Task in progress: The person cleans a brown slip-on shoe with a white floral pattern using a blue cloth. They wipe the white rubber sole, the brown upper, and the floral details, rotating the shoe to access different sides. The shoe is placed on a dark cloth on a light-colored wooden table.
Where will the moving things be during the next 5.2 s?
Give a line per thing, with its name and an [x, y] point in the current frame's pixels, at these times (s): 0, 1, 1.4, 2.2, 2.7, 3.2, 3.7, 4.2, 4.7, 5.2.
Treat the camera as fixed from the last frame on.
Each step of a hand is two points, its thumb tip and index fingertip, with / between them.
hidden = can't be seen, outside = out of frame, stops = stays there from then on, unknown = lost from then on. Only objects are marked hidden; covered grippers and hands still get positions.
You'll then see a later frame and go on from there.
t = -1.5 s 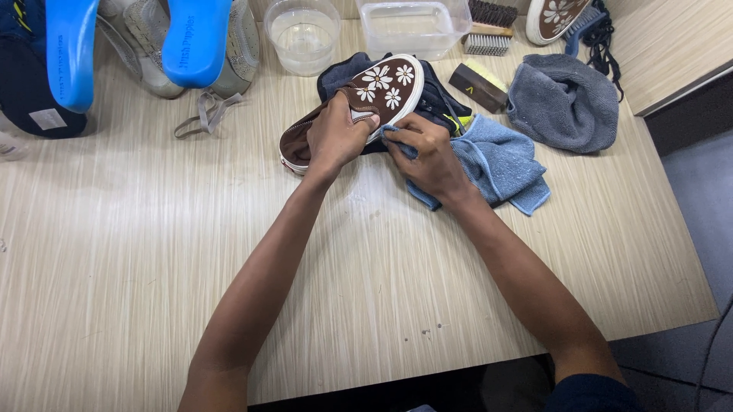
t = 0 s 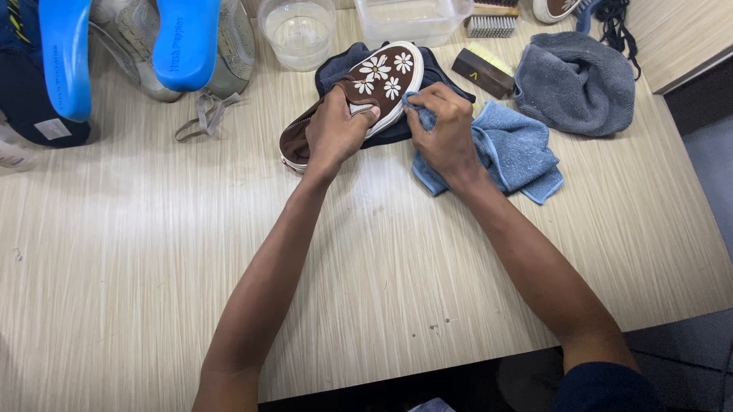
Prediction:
brown shoe with white flowers: [355, 104] [352, 107] [352, 110] [335, 122] [330, 116] [330, 114] [330, 113] [328, 113] [338, 108] [341, 111]
light blue cloth: [502, 152] [501, 148] [500, 145] [503, 147] [459, 84] [455, 78] [456, 80] [450, 81] [470, 135] [485, 156]
left hand: [380, 110]/[356, 103] [368, 104]/[358, 91] [351, 101]/[351, 98] [352, 100]/[329, 108] [333, 92]/[318, 110] [332, 90]/[319, 107] [331, 89]/[318, 108] [333, 88]/[317, 108] [357, 100]/[341, 108] [370, 121]/[346, 118]
right hand: [408, 103]/[405, 99] [417, 89]/[418, 86] [426, 78]/[425, 77] [440, 72]/[441, 66] outside outside [405, 7]/[404, 6] outside [442, 52]/[452, 52] [382, 139]/[377, 137]

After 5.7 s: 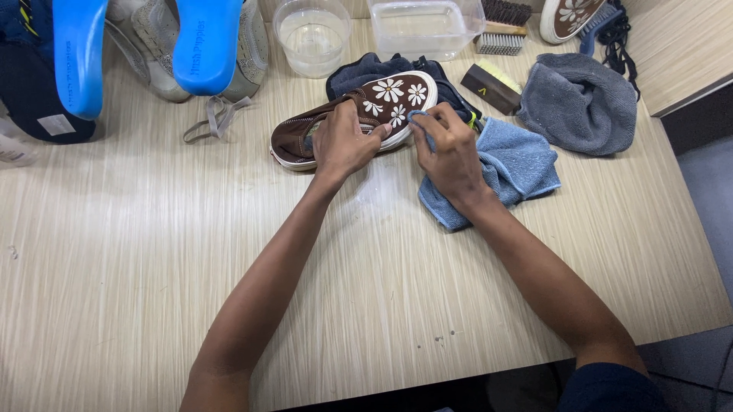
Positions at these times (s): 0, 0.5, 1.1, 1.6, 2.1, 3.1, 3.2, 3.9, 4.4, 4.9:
light blue cloth: [502, 166] [502, 170] [505, 167] [505, 165] [507, 168] [512, 165] stops
right hand: [412, 123]/[413, 120] [401, 140]/[398, 140] [400, 135]/[402, 135] [409, 124]/[411, 125] [398, 138]/[402, 136] [406, 129]/[407, 127] [401, 138]/[399, 135] [421, 125]/[416, 127] [414, 140]/[404, 140] [418, 135]/[408, 135]

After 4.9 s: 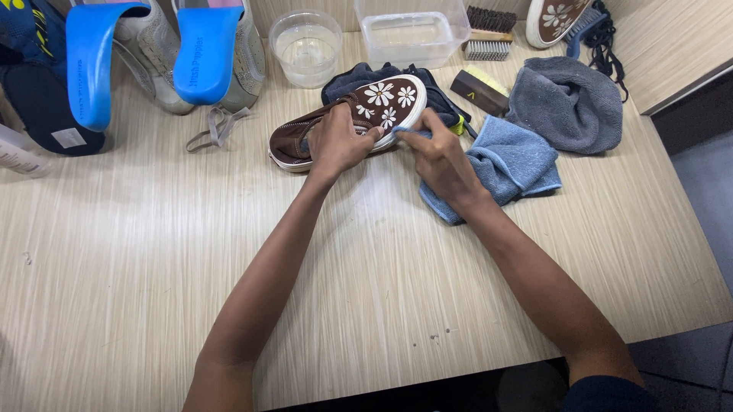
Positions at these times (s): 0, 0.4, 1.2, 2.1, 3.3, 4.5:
light blue cloth: [503, 164] [501, 162] [497, 163] [499, 162] [448, 95] [499, 149]
right hand: [408, 138]/[398, 138] [406, 132]/[401, 130] [387, 133]/[390, 129] [393, 130]/[391, 126] [406, 39]/[404, 38] [396, 132]/[396, 129]

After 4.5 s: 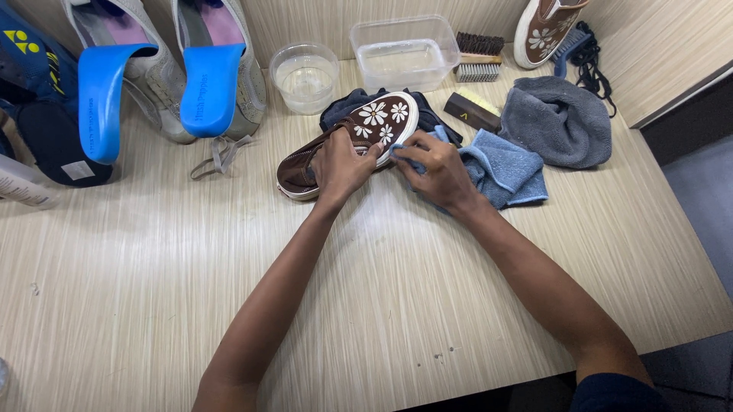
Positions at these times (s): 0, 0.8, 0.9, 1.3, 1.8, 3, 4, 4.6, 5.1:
brown shoe with white flowers: [349, 143] [348, 143] [348, 143] [346, 141] [344, 143] [341, 142] [336, 142] stops
left hand: [376, 145]/[356, 147] [377, 145]/[354, 146] [378, 146]/[355, 147] [373, 149]/[350, 149] [378, 148]/[348, 148] [375, 152]/[348, 149] [370, 152]/[344, 147] [368, 153]/[341, 145] [364, 153]/[339, 147]
right hand: [392, 156]/[392, 153] [408, 125]/[410, 124] [403, 137]/[403, 136] [396, 148]/[394, 144] [411, 120]/[413, 119] [413, 126]/[412, 126] [405, 131]/[405, 131] [407, 125]/[405, 125] [401, 142]/[398, 142]

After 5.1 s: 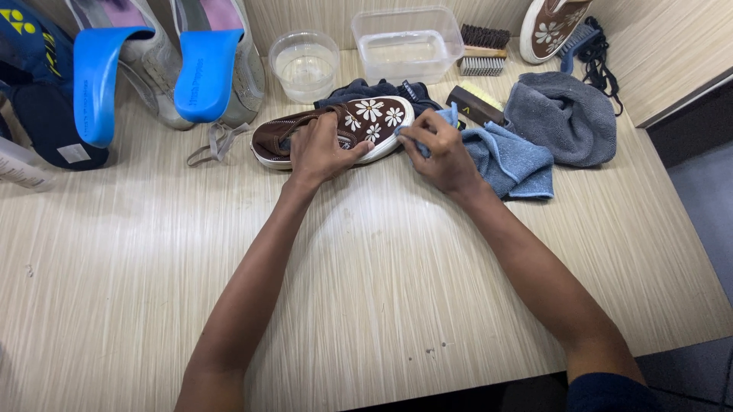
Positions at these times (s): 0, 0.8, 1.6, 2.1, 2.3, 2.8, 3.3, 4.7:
right hand: [401, 135]/[398, 135] [410, 108]/[410, 109] [396, 136]/[396, 135] [408, 102]/[408, 105] [391, 132]/[392, 133] [398, 119]/[398, 120] [399, 118]/[400, 121] [389, 139]/[385, 139]

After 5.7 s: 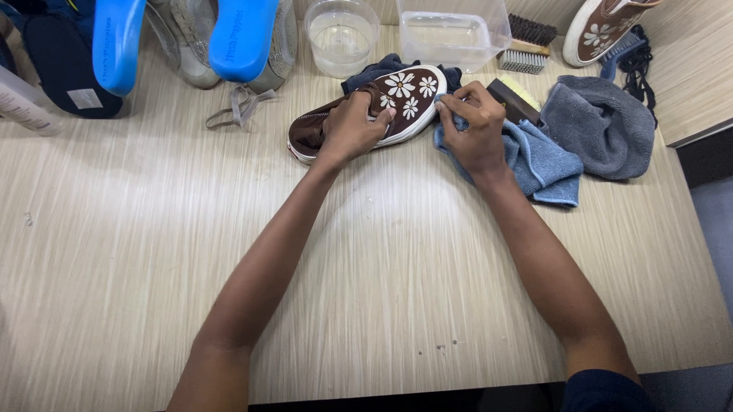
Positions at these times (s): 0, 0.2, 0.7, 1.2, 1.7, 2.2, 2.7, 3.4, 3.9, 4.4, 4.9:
light blue cloth: [528, 160] [526, 157] [522, 159] [524, 155] [529, 156] [503, 117] [487, 109] [498, 158] [530, 158] stops
left hand: [390, 113]/[379, 117] [390, 110]/[380, 112] [389, 111]/[378, 117] [391, 115]/[374, 119] [388, 141]/[366, 116] [389, 95]/[357, 67] [424, 160]/[412, 95] [433, 161]/[423, 107] [423, 158]/[428, 129] [420, 160]/[428, 132] [428, 141]/[428, 118]
right hand: [439, 98]/[437, 100] [419, 125]/[416, 124] [416, 119]/[412, 121] [437, 96]/[434, 96] [438, 107]/[436, 109] [498, 10]/[505, 1] [443, 40]/[444, 29] [444, 123]/[446, 115] [444, 128]/[442, 127] [445, 131]/[439, 130] [428, 136]/[426, 135]

